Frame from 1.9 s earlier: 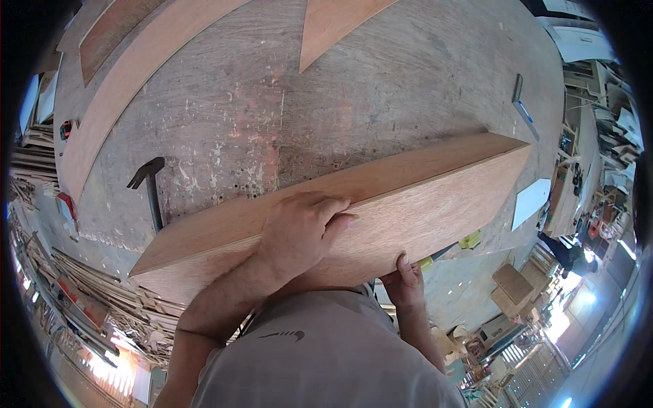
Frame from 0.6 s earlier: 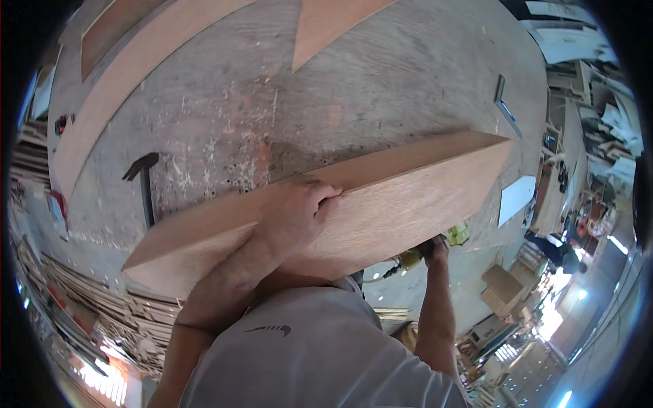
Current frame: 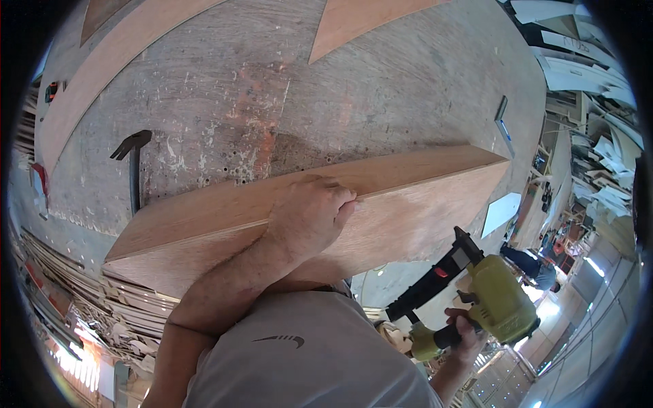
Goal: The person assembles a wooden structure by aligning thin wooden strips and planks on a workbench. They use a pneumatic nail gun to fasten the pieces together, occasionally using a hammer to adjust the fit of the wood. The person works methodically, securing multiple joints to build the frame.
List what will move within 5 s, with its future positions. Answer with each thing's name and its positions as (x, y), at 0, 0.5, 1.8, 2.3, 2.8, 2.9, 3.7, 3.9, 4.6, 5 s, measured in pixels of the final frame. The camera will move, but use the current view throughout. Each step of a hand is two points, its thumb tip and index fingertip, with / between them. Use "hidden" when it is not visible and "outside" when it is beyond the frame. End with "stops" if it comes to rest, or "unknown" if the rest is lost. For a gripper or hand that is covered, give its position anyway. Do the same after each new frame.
L-shaped plywood assembly: (347, 214) (321, 214) (335, 220) (271, 240) (221, 246) (214, 248) (234, 244) (243, 244) (303, 219) (377, 235)
yellow-green pneumatic nail gun: (480, 296) (450, 284) (442, 294) (431, 290) (428, 297) (430, 299) (424, 309) (421, 315) (409, 301) (428, 290)
left hand: (352, 207)/(347, 200) (353, 207)/(348, 201) (346, 211)/(337, 203) (248, 250)/(241, 230) (209, 267)/(194, 236) (111, 250)/(96, 228) (140, 256)/(140, 241) (139, 259)/(139, 246) (139, 235)/(132, 214) (388, 196)/(398, 164)
right hand: (461, 318)/(472, 300) (416, 313)/(426, 301) (404, 322)/(412, 309) (406, 313)/(424, 289) (397, 314)/(418, 292) (397, 314)/(418, 292) (386, 320)/(409, 302) (380, 320)/(404, 303) (384, 316)/(402, 295) (397, 308)/(409, 283)

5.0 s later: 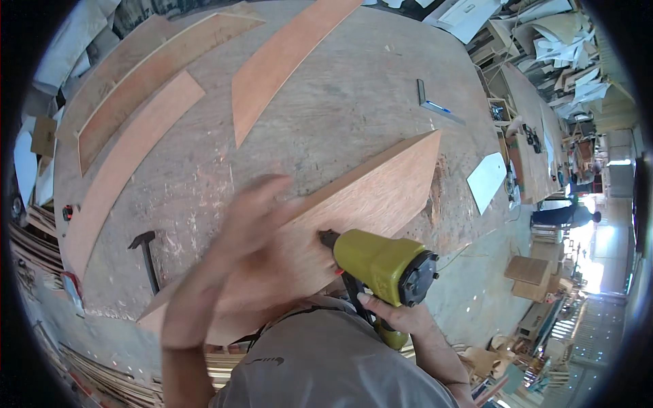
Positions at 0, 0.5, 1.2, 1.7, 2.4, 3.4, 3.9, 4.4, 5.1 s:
L-shaped plywood assembly: (301, 240) (323, 227) (334, 236) (335, 230) (306, 249) (302, 253) (298, 255) (299, 251) (300, 250)
yellow-green pneumatic nail gun: (377, 270) (384, 275) (450, 235) (431, 266) (397, 283) (419, 260) (411, 252) (422, 258) (404, 280)
left hand: (290, 207)/(290, 182) (372, 207)/(364, 186) (373, 203)/(367, 191) (368, 196)/(361, 184) (336, 223)/(322, 210) (340, 229)/(329, 216) (340, 229)/(330, 218) (340, 225)/(329, 214) (121, 327)/(137, 325)
right hand: (363, 301)/(369, 275) (391, 309)/(385, 276) (436, 258)/(443, 251) (421, 284)/(427, 269) (388, 311)/(393, 291) (402, 280)/(405, 279) (396, 272)/(399, 274) (404, 285)/(407, 280) (392, 302)/(401, 284)

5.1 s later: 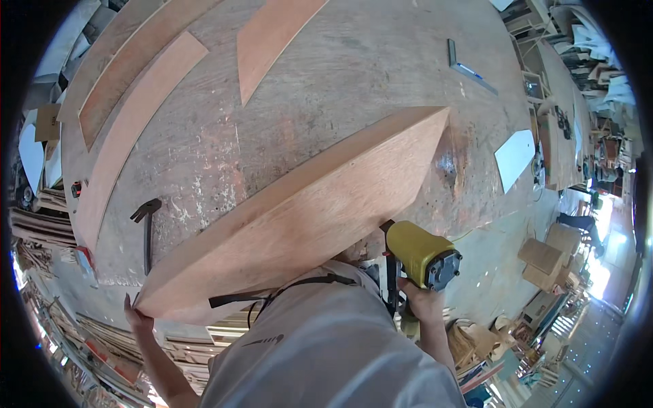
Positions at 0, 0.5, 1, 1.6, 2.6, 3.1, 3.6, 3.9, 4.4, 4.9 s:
L-shaped plywood assembly: (311, 212) (315, 174) (322, 162) (321, 163) (323, 163) (337, 162) (331, 177) (308, 199) (248, 211) (266, 203)
yellow-green pneumatic nail gun: (416, 260) (428, 216) (408, 224) (403, 220) (400, 223) (406, 222) (419, 259) (432, 255) (426, 250) (461, 263)
left hand: (129, 295)/(144, 291) (192, 247)/(204, 236) (203, 246)/(216, 228) (227, 256)/(226, 249) (153, 220)/(150, 215) (273, 241)/(269, 225) (239, 242)/(251, 243) (220, 259)/(232, 252) (208, 321)/(216, 311) (259, 231)/(256, 210)
right hand: (400, 283)/(412, 264) (420, 221)/(426, 206) (394, 231)/(402, 218) (389, 222)/(398, 217) (391, 224)/(397, 219) (397, 225)/(401, 217) (405, 266)/(411, 255) (413, 269)/(423, 258) (405, 264)/(419, 242) (435, 282)/(453, 269)

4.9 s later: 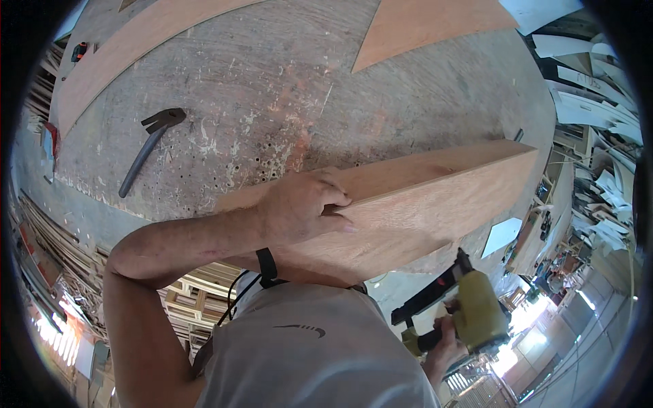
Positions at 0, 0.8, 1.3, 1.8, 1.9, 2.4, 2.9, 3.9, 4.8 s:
L-shaped plywood assembly: (377, 209) (371, 210) (370, 211) (371, 210) (371, 211) (372, 219) (388, 216) (391, 176) (416, 208)
yellow-green pneumatic nail gun: (467, 311) (448, 297) (450, 296) (454, 296) (453, 297) (462, 311) (437, 301) (400, 279) (433, 300)
left hand: (347, 230)/(343, 202) (346, 217)/(345, 177) (346, 221)/(346, 174) (346, 218)/(347, 171) (346, 217)/(346, 171) (229, 155)/(227, 142) (223, 221)/(240, 210) (285, 218)/(286, 206) (267, 222)/(275, 201)
right hand: (445, 319)/(456, 313) (414, 322)/(419, 314) (413, 321)/(413, 321) (411, 322)/(426, 306) (410, 324)/(425, 308) (432, 322)/(444, 313) (423, 309)/(431, 298) (383, 279)/(385, 276) (421, 303)/(422, 298)

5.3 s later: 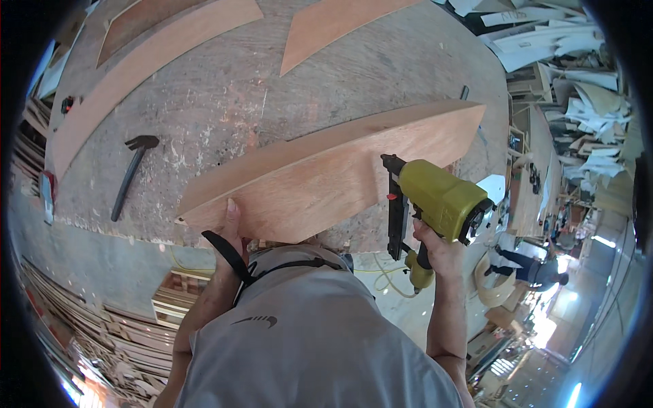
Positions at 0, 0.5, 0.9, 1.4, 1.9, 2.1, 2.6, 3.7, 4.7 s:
L-shaped plywood assembly: (332, 173) (317, 176) stops
yellow-green pneumatic nail gun: (434, 204) (433, 181) (433, 180) (437, 186) (413, 187) (411, 187) (430, 204) (340, 229) (317, 260)
left hand: (234, 204)/(232, 195) (234, 205)/(235, 200) (235, 204)/(234, 196) (235, 204)/(234, 196) (236, 205)/(233, 199) (236, 203)/(236, 198) (238, 203)/(236, 199) (256, 213)/(267, 207) (247, 207)/(263, 200)
right hand: (418, 227)/(424, 213) (421, 202)/(425, 182) (419, 199)/(424, 182) (423, 204)/(430, 189) (399, 213)/(405, 194) (396, 214)/(402, 196) (405, 227)/(416, 202) (309, 262)/(323, 257) (284, 289)/(299, 279)

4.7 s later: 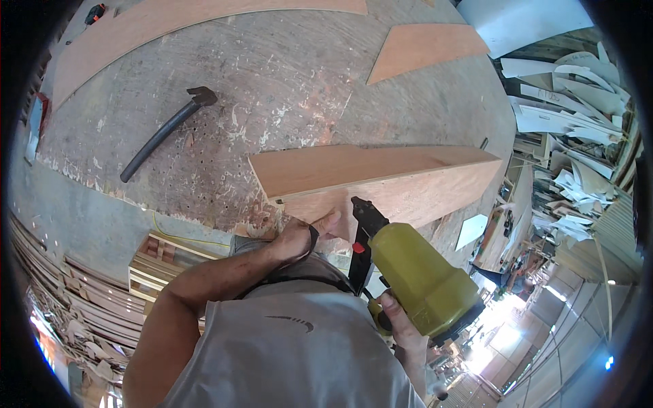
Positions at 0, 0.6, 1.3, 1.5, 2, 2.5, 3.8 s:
L-shaped plywood assembly: (372, 186) (372, 184) (367, 182) (370, 182) (370, 181) (373, 178) (325, 183)
yellow-green pneumatic nail gun: (413, 277) (409, 269) (393, 274) (395, 275) (393, 270) (451, 268) (421, 246)
left hand: (330, 212)/(335, 204) (330, 215)/(337, 205) (327, 233)/(331, 232) (332, 232)/(335, 232) (333, 221)/(340, 213) (335, 194)/(342, 191) (154, 235)/(161, 213)
right hand: (383, 299)/(387, 290) (381, 292)/(387, 276) (386, 297)/(393, 278) (391, 296)/(399, 276) (394, 297)/(402, 276) (403, 266)/(407, 251) (414, 247)/(415, 243)

